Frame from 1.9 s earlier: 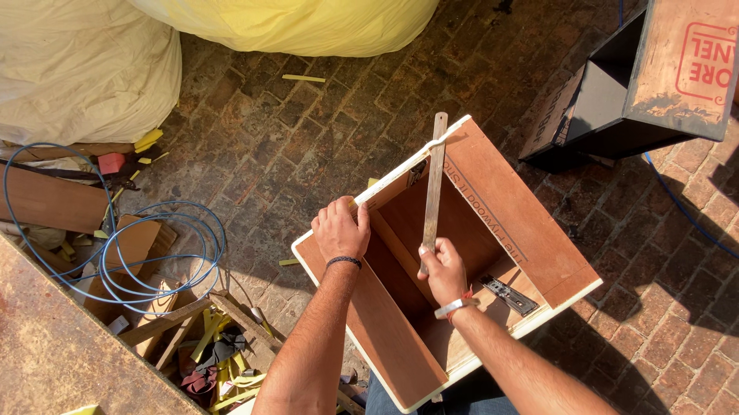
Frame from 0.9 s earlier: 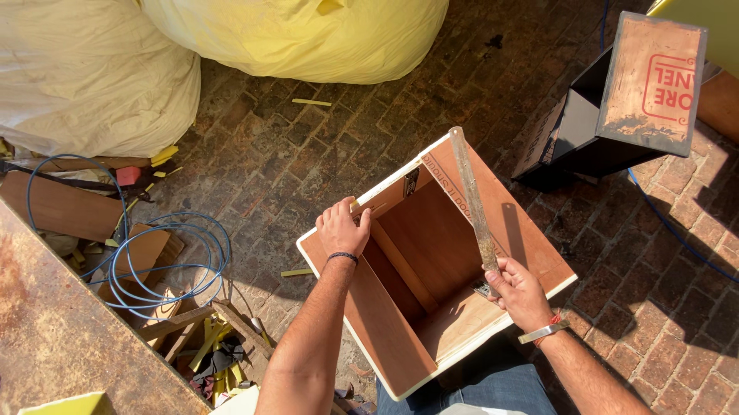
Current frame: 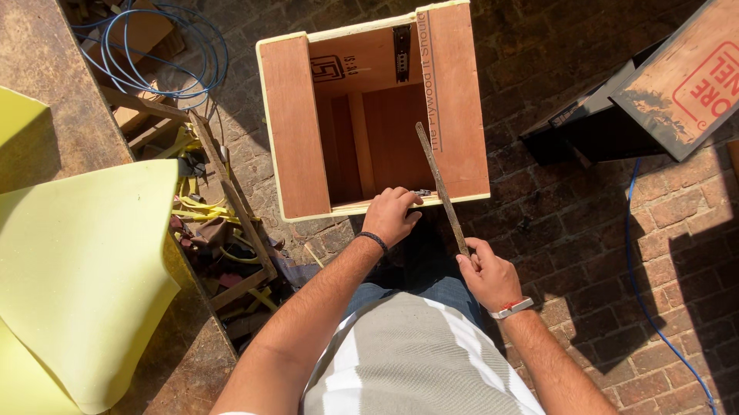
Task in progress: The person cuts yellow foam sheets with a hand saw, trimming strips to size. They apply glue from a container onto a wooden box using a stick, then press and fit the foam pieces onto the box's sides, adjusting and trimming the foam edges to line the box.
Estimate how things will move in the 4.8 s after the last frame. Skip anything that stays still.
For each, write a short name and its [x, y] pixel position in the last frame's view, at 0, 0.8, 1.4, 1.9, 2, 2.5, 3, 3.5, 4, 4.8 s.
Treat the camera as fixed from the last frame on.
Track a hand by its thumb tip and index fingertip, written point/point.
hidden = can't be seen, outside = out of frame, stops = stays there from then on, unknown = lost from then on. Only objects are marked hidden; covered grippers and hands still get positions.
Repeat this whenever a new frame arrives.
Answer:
metal saw blade: [442, 190] [437, 169] [347, 214] [348, 213] [349, 215] [343, 188] [454, 216] [434, 197] [399, 161] [377, 186]
thin yellow foam offcut: hidden hidden hidden hidden hidden hidden hidden [425, 191] [418, 185] [432, 175]
left hand: [416, 216]/[416, 205] [375, 267]/[377, 254] [335, 240]/[334, 227] [335, 230]/[339, 217] [336, 229]/[340, 215] [336, 221]/[338, 208] [417, 220]/[414, 210] [429, 195]/[424, 193] [426, 186]/[421, 187] [430, 179]/[425, 180]
right hand: [462, 258]/[467, 244] [445, 231]/[452, 211] [362, 279]/[366, 250] [351, 280]/[360, 249] [351, 280]/[360, 249] [350, 247]/[354, 217] [461, 279]/[468, 248] [449, 265]/[453, 238] [420, 233]/[420, 214] [400, 267]/[402, 253]

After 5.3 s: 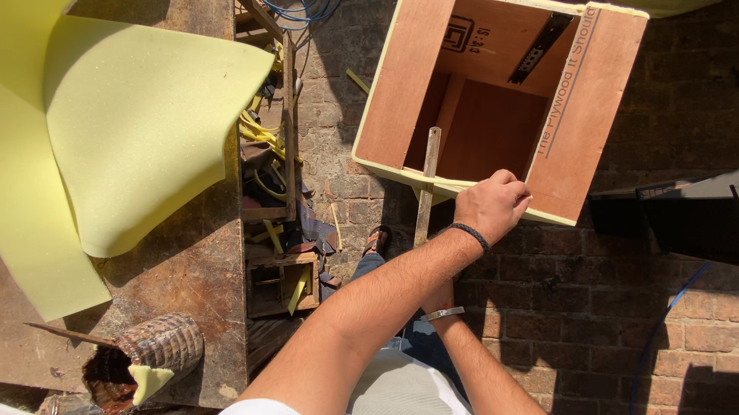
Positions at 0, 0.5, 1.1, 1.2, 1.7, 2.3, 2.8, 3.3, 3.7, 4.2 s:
metal saw blade: [427, 190] [408, 176] [528, 181] [534, 173] [553, 190] [490, 86] [457, 93] [440, 93] [443, 65] hidden
foam-lined plywood box: [499, 101] [499, 101] [499, 101] [499, 101] [499, 101] [484, 110] [474, 108] [462, 107] [424, 104] [424, 104]
thin yellow foam offcut: [462, 184] [485, 157] [477, 163] [477, 163] [477, 163] [477, 163] [477, 163] [477, 163] [477, 163] hidden
left hand: [530, 199]/[523, 197] [533, 197]/[527, 193] [376, 198]/[377, 194] [397, 201]/[398, 195] [423, 191]/[427, 196] [426, 169]/[424, 185] [411, 168]/[404, 177] [371, 116]/[348, 105] [386, 227]/[376, 220] [376, 197]/[372, 191]
right hand: [419, 240]/[418, 225] [394, 227]/[400, 216] [514, 267]/[521, 253] [513, 265]/[517, 251] [532, 268]/[533, 261] [540, 130]/[547, 132] [515, 103]/[523, 106] [488, 121]/[493, 128] [490, 108]/[482, 115] [395, 163]/[396, 170]

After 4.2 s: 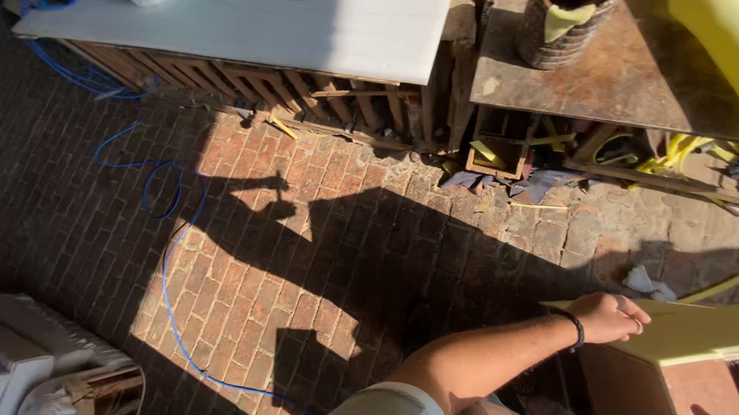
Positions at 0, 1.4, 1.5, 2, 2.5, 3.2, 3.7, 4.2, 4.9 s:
metal saw blade: hidden [647, 173] [640, 152] [627, 80] stops
crusty glue can: [562, 29] [562, 29] [562, 29] [571, 42] [575, 58] [650, 88] outside outside outside
wooden glue stick: outside outside outside outside [629, 49] outside outside outside outside
left hand: [642, 326]/[645, 321] [548, 135]/[554, 145] [547, 120]/[553, 134] [558, 63]/[566, 101] [561, 73]/[562, 101] [626, 98]/[599, 127] outside/[708, 270] outside outside
right hand: [684, 366]/[671, 361] [626, 228]/[638, 228] [629, 198]/[641, 198] [645, 104]/[650, 100] [647, 45]/[653, 38] outside outside outside outside

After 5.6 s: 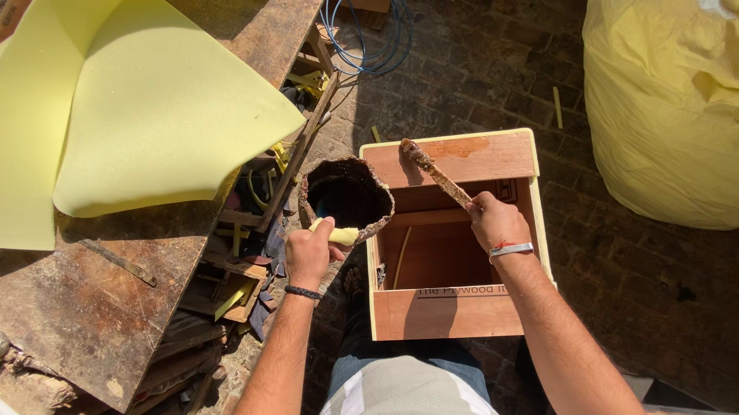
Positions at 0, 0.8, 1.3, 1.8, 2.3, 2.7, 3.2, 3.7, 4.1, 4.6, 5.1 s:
crusty glue can: [345, 202] [313, 195] [317, 201] [331, 206] [380, 209] [398, 213] [407, 215] [395, 221] [357, 222] [326, 212] [348, 207]
wooden glue stick: [442, 180] [413, 171] [422, 214] [433, 180] [556, 178] [560, 178] [556, 214] [553, 172] [425, 166] [460, 211] [535, 214]
left hand: [329, 220]/[340, 238] [296, 214]/[311, 233] [301, 220]/[315, 238] [315, 222]/[328, 241] [357, 226]/[364, 246] [377, 227]/[381, 248] [388, 230]/[393, 251] [376, 237]/[382, 257] [339, 238]/[350, 259] [310, 231]/[322, 251] [329, 223]/[339, 242]
right hand: [486, 204]/[493, 208] [448, 198]/[454, 196] [454, 233]/[461, 227] [465, 207]/[476, 210] [556, 213]/[562, 213] [581, 214]/[586, 214] [574, 256]/[572, 257] [573, 210]/[576, 210] [461, 192]/[464, 194] [483, 246]/[489, 246] [527, 257]/[534, 257]

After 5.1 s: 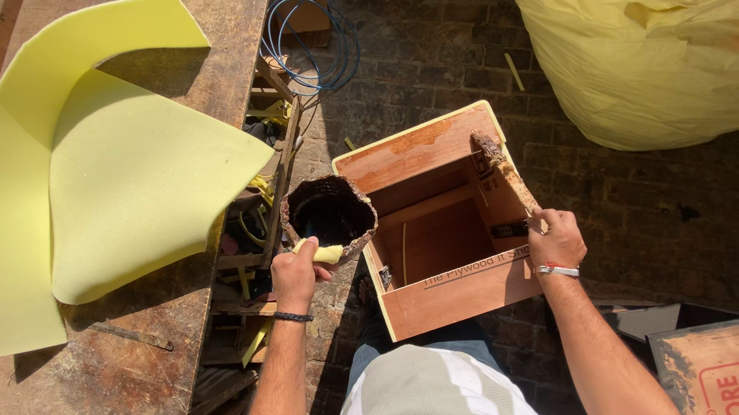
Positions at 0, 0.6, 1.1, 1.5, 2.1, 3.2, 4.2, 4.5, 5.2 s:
crusty glue can: [328, 219] [349, 214] [303, 227] [298, 232] [321, 217] [284, 239] [76, 375] [52, 400] [56, 409]
wooden glue stick: [509, 176] [503, 170] [399, 203] [383, 166] [530, 162] [409, 216] outside stops
left hand: [313, 239]/[329, 255] [331, 233]/[346, 247] [293, 249]/[311, 261] [289, 250]/[308, 266] [309, 237]/[325, 251] [279, 255]/[298, 271] [93, 378]/[133, 372] [73, 407]/[106, 396] [89, 300]/[74, 315]
right hand: [514, 219]/[521, 218] [518, 197]/[512, 197] [428, 216]/[428, 214] [413, 184]/[417, 190] [553, 200]/[552, 195] [445, 252]/[448, 239] [284, 258]/[273, 247] [169, 266]/[166, 258] [81, 269]/[89, 262]

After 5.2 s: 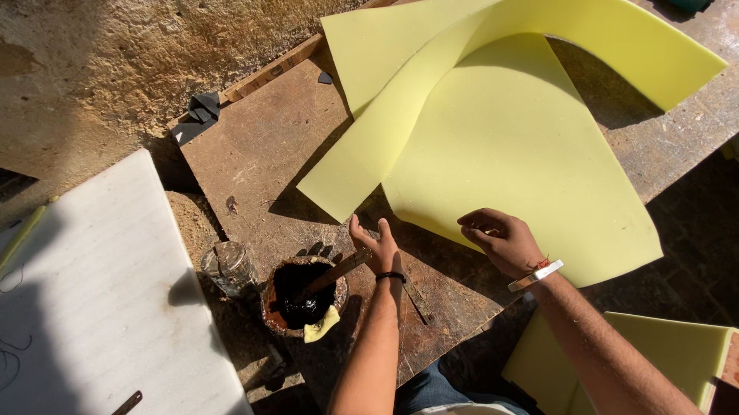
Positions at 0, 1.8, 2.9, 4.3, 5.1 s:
long wide yellow foam strip: [473, 32] outside outside outside outside
left hand: [379, 221]/[352, 217] outside outside [706, 399]/[688, 399] [680, 406]/[666, 402]

